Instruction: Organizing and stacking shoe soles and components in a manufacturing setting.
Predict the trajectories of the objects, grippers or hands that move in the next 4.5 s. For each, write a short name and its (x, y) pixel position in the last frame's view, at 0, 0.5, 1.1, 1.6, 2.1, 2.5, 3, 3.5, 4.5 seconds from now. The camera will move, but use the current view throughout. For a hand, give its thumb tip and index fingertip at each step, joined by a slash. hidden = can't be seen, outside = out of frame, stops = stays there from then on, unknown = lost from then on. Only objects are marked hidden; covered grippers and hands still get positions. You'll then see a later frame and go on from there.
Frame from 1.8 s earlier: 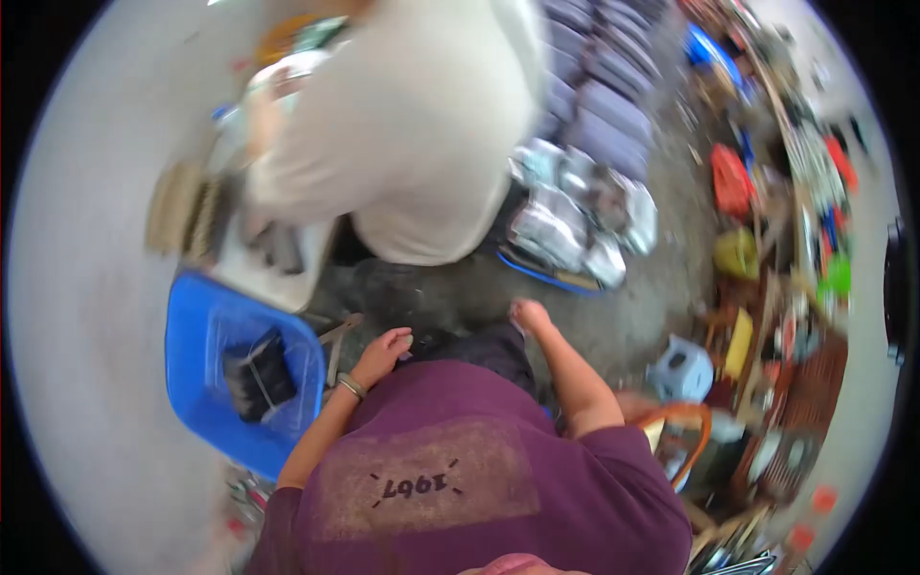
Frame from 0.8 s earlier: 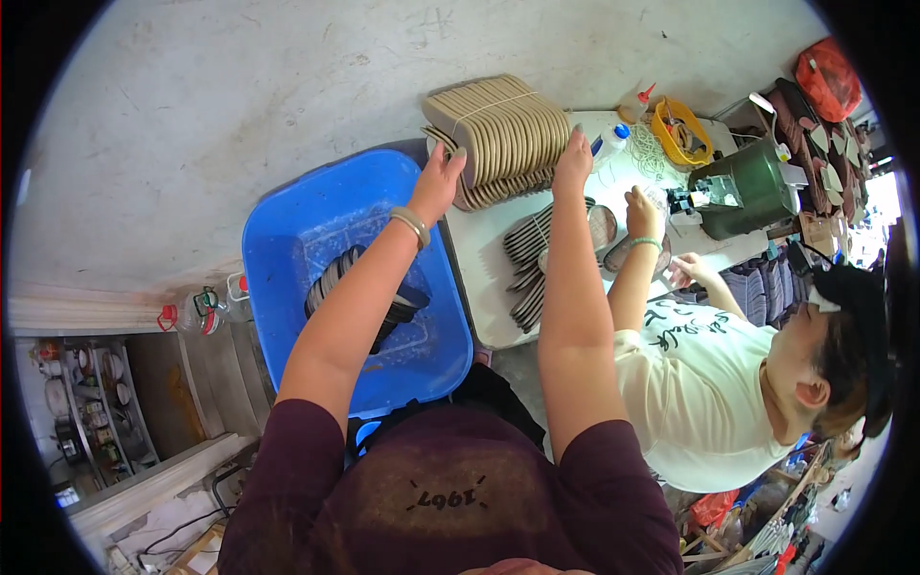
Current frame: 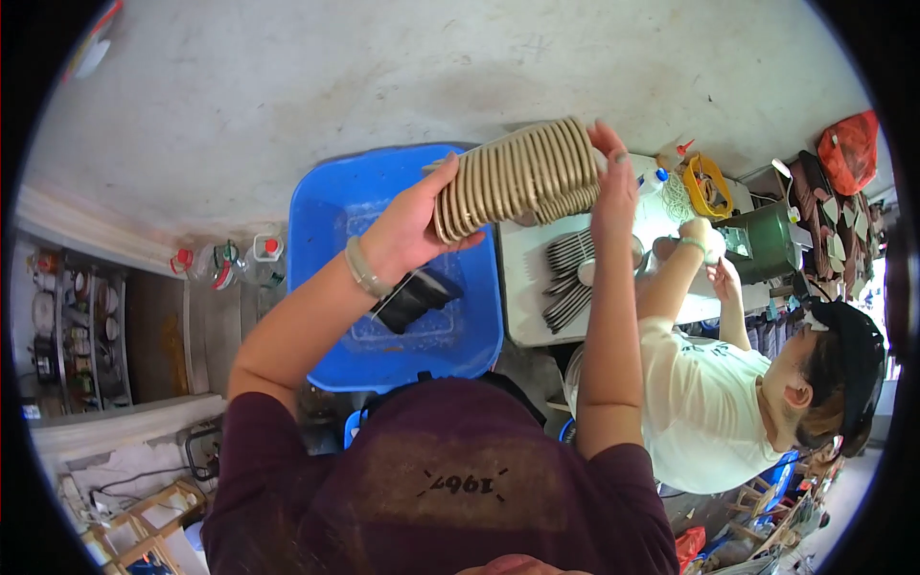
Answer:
tied bundle of gold shoe soles: (513, 175) (399, 335) (406, 350) (391, 381) (395, 377) (389, 390) (386, 403) (381, 403) (371, 398)
left hand: (451, 161)/(482, 177) (373, 341)/(417, 353) (362, 356)/(419, 376) (369, 262)/(394, 276) (409, 270)/(442, 301) (418, 283)/(436, 311) (405, 312)/(449, 320) (385, 352)/(443, 318) (429, 356)/(444, 318)
right hand: (609, 153)/(586, 135) (447, 245)/(405, 254) (457, 259)/(409, 269) (449, 298)/(408, 297) (447, 364)/(468, 317) (454, 383)/(467, 330) (457, 385)/(464, 342) (459, 381)/(477, 359) (442, 408)/(434, 391)

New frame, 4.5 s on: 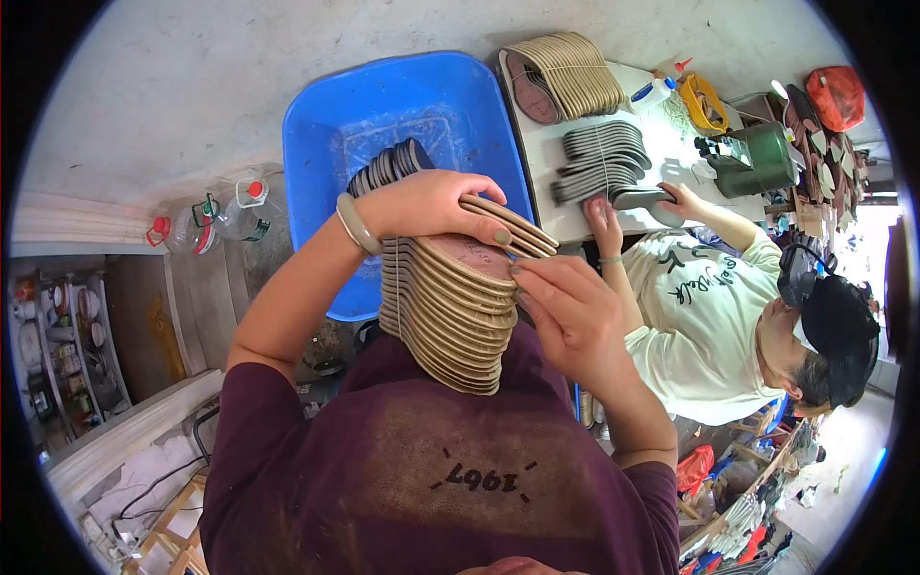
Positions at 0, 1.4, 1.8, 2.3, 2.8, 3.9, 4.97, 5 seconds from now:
left hand: (500, 241)/(498, 205) (515, 237)/(503, 216) (514, 243)/(502, 219) (514, 248)/(503, 229) (512, 244)/(503, 228) (515, 254)/(509, 235) (512, 243)/(504, 209) (512, 244)/(503, 210)
right hand: (532, 294)/(526, 271) (538, 274)/(511, 215) (543, 270)/(516, 202) (532, 286)/(496, 219) (548, 282)/(537, 214) (526, 289)/(534, 286) (543, 280)/(550, 212) (539, 282)/(542, 213)

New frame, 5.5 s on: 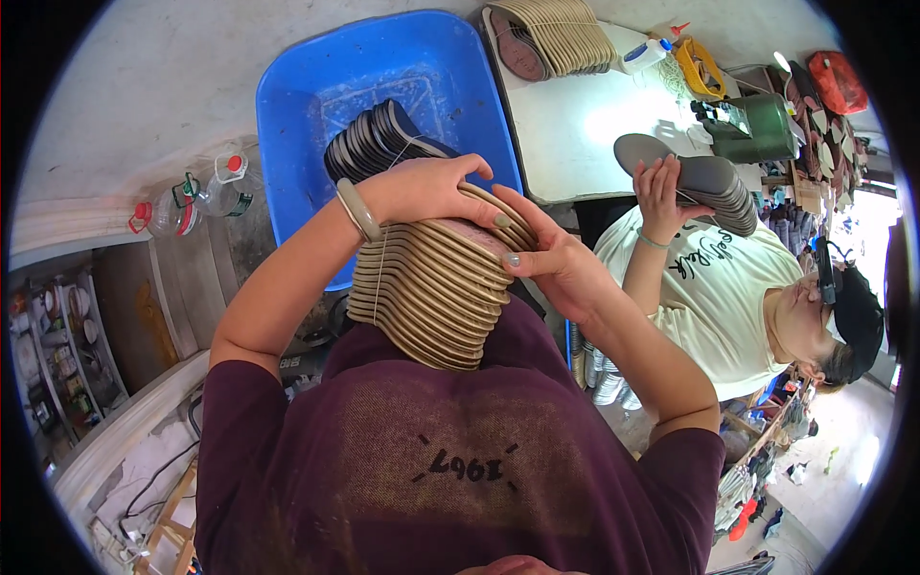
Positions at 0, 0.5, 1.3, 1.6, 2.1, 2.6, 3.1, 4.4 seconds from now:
tied bundle of gold shoe soles: (433, 282) (443, 280) (418, 226) (419, 222) (391, 223) (388, 248) (416, 258) (439, 256)
left hand: (492, 220)/(481, 179) (497, 212)/(487, 175) (454, 151)/(465, 174) (450, 145)/(462, 164) (406, 139)/(430, 154) (408, 158)/(448, 160) (470, 168)/(490, 169) (494, 179)/(513, 192)
right hand: (506, 256)/(497, 197) (515, 234)/(505, 192) (482, 300)/(511, 212) (453, 311)/(490, 210) (415, 314)/(436, 235) (467, 230)/(471, 206) (497, 154)/(487, 123) (508, 204)/(508, 149)

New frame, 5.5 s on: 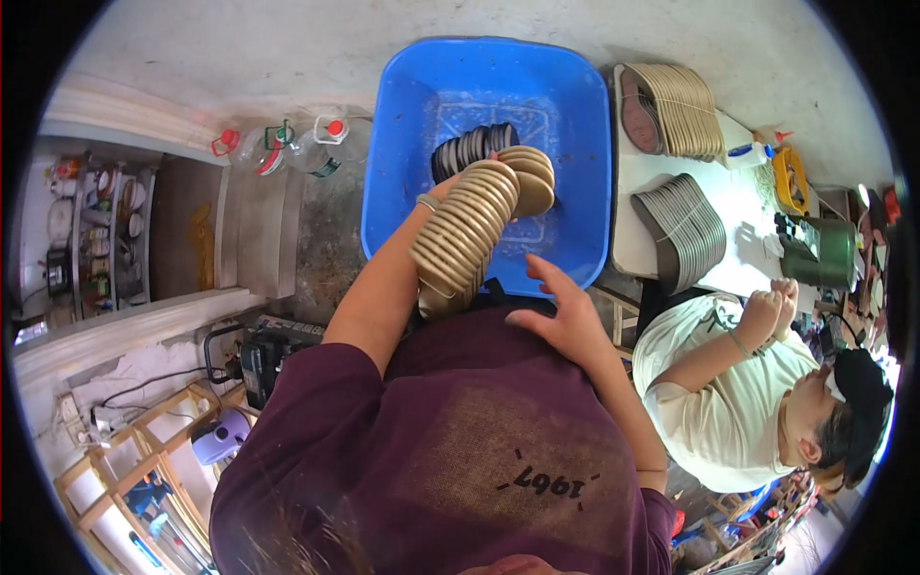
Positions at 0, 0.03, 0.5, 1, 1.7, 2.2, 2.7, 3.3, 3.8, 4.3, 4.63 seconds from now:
tied bundle of gold shoe soles: (469, 227) (465, 226) (464, 187) (536, 186) (571, 260) (620, 354) (654, 448) (656, 512) (659, 471) (655, 457) (655, 457)
left hand: (491, 163)/(510, 183) (485, 162)/(504, 181) (449, 125)/(481, 137) (464, 159)/(519, 183) (501, 220)/(542, 252) (577, 279)/(592, 311) (603, 356)/(580, 381) (630, 473)/(639, 454) (635, 469)/(654, 459) (582, 424)/(588, 410) (571, 379)/(578, 367)
right hand: (515, 315)/(533, 252) (505, 320)/(523, 254) (463, 242)/(500, 186) (566, 133)/(558, 126) (599, 229)/(601, 218) (663, 319)/(654, 337) (620, 421)/(606, 420) (599, 496)/(602, 489) (635, 433)/(622, 437) (555, 412)/(557, 413) (549, 386)/(551, 374)

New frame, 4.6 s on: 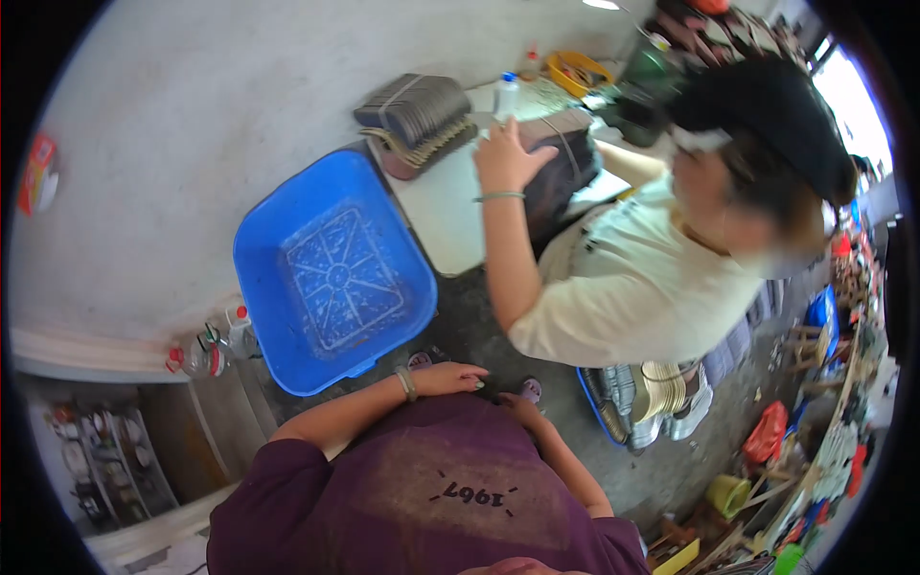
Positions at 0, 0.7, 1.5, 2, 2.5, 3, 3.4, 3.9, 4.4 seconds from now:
tied bundle of gray shoe soles: (413, 106) (413, 106) (408, 109) (357, 109) (300, 205) (376, 260) (351, 249) (354, 255) (350, 248)
left hand: (477, 386)/(486, 373) (360, 309)/(366, 299) (418, 110)/(367, 123) (328, 115)/(353, 112) (272, 220)/(302, 211) (294, 267)/(342, 281) (349, 286)/(337, 265) (355, 297)/(346, 286) (351, 285)/(342, 273)
right hand: (499, 406)/(497, 395) (420, 200)/(416, 194) (458, 82)/(459, 92) (380, 54)/(393, 70) (356, 118)/(332, 134) (393, 247)/(376, 242) (361, 268)/(355, 260) (377, 270)/(366, 265) (377, 257)/(362, 255)

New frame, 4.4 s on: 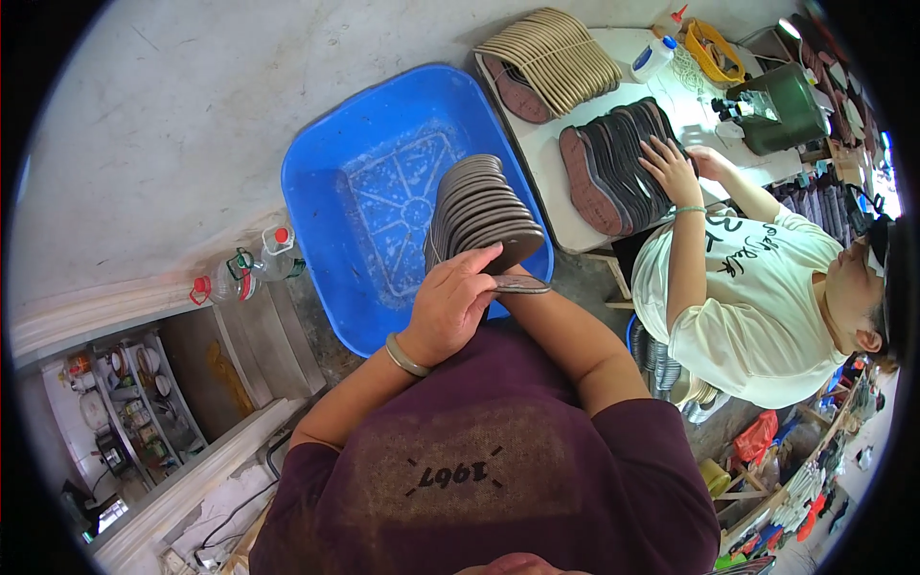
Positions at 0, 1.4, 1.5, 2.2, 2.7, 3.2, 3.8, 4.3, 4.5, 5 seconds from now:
tied bundle of gray shoe soles: (482, 223) (475, 232) (478, 232) (444, 228) (450, 273) (548, 274) (564, 222) (580, 207) stops
left hand: (494, 287)/(494, 280) (481, 314)/(456, 312) (481, 315)/(455, 310) (449, 227)/(438, 195) (446, 243)/(464, 206) (544, 305)/(534, 230) (563, 242)/(593, 192) (559, 241)/(585, 191) (582, 260)/(598, 193) (595, 267)/(608, 203)
right hand: (485, 214)/(465, 208) (480, 188)/(457, 187) (480, 187)/(458, 186) (444, 182)/(420, 180) (513, 225)/(488, 215) (568, 272)/(550, 258) (582, 265)/(574, 257) (609, 250)/(623, 218) (604, 236)/(619, 204) (613, 238)/(628, 205)

